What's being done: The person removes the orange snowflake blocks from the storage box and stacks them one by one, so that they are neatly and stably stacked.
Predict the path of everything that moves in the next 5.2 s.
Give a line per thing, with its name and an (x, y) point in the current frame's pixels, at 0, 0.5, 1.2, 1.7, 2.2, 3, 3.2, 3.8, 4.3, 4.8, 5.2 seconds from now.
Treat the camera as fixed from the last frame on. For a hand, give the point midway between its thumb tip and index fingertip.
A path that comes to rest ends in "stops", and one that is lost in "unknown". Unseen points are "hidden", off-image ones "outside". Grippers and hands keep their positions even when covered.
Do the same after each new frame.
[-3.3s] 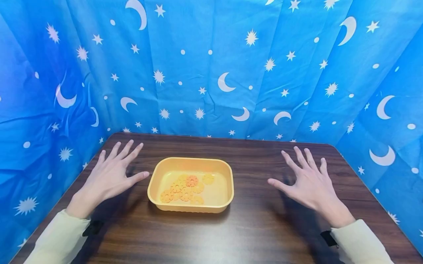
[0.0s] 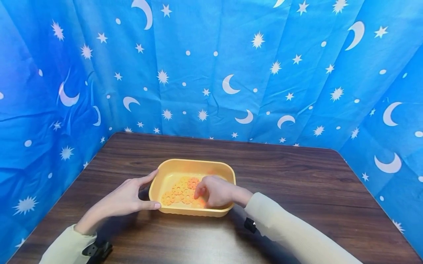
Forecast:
orange snowflake block: (198, 202) (198, 202) (198, 201) (198, 200) (197, 197) (197, 192) (205, 194) (207, 193) (203, 193) stops
right hand: (204, 203) (203, 202) (204, 201) (202, 201) (200, 199) (201, 187) (204, 188) (211, 193) (205, 194) stops

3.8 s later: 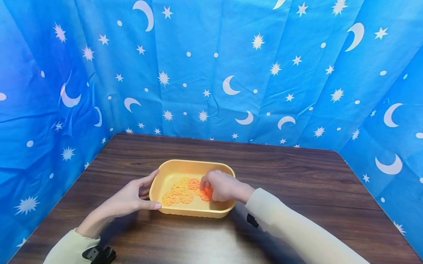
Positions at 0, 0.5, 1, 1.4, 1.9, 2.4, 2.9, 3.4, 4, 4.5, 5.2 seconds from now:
orange snowflake block: (207, 194) (203, 193) (201, 194) (201, 195) (199, 190) (211, 181) (232, 174) (249, 177) (260, 180) (267, 182) (270, 185)
right hand: (211, 194) (205, 194) (205, 193) (205, 195) (203, 190) (212, 183) (235, 176) (252, 177) (263, 181) (270, 184) (273, 186)

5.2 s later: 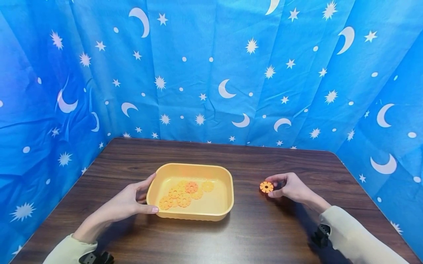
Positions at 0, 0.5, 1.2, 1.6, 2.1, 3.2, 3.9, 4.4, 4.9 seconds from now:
right hand: (269, 188) (269, 189) (268, 191) (269, 191) (265, 188) (213, 189) (197, 194) (193, 196) (190, 199)

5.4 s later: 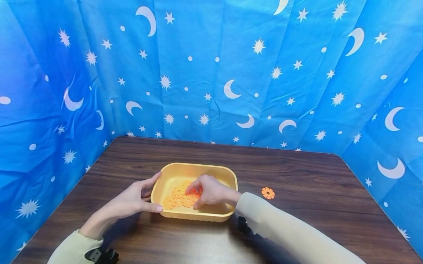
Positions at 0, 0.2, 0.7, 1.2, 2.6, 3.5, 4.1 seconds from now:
orange snowflake block: (188, 202) (188, 202) (189, 203) (190, 201) (192, 194) (205, 193) (217, 187)
right hand: (192, 201) (193, 202) (193, 203) (194, 202) (194, 195) (208, 193) (219, 187)

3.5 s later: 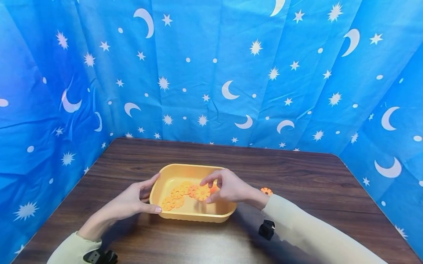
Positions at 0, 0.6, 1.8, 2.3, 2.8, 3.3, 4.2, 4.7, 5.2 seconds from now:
orange snowflake block: (203, 194) (215, 187) (250, 184) (261, 186) (268, 190) stops
right hand: (206, 194) (218, 188) (254, 185) (264, 187) (271, 191) stops

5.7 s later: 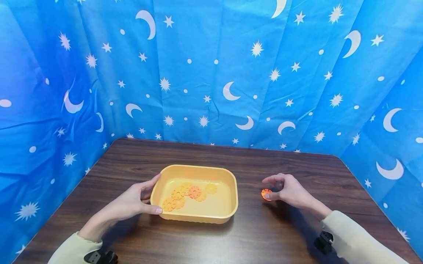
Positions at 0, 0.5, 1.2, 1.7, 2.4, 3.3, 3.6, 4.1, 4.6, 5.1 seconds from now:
right hand: (266, 189) (252, 187) (231, 185) (212, 186) (198, 191) (198, 193) stops

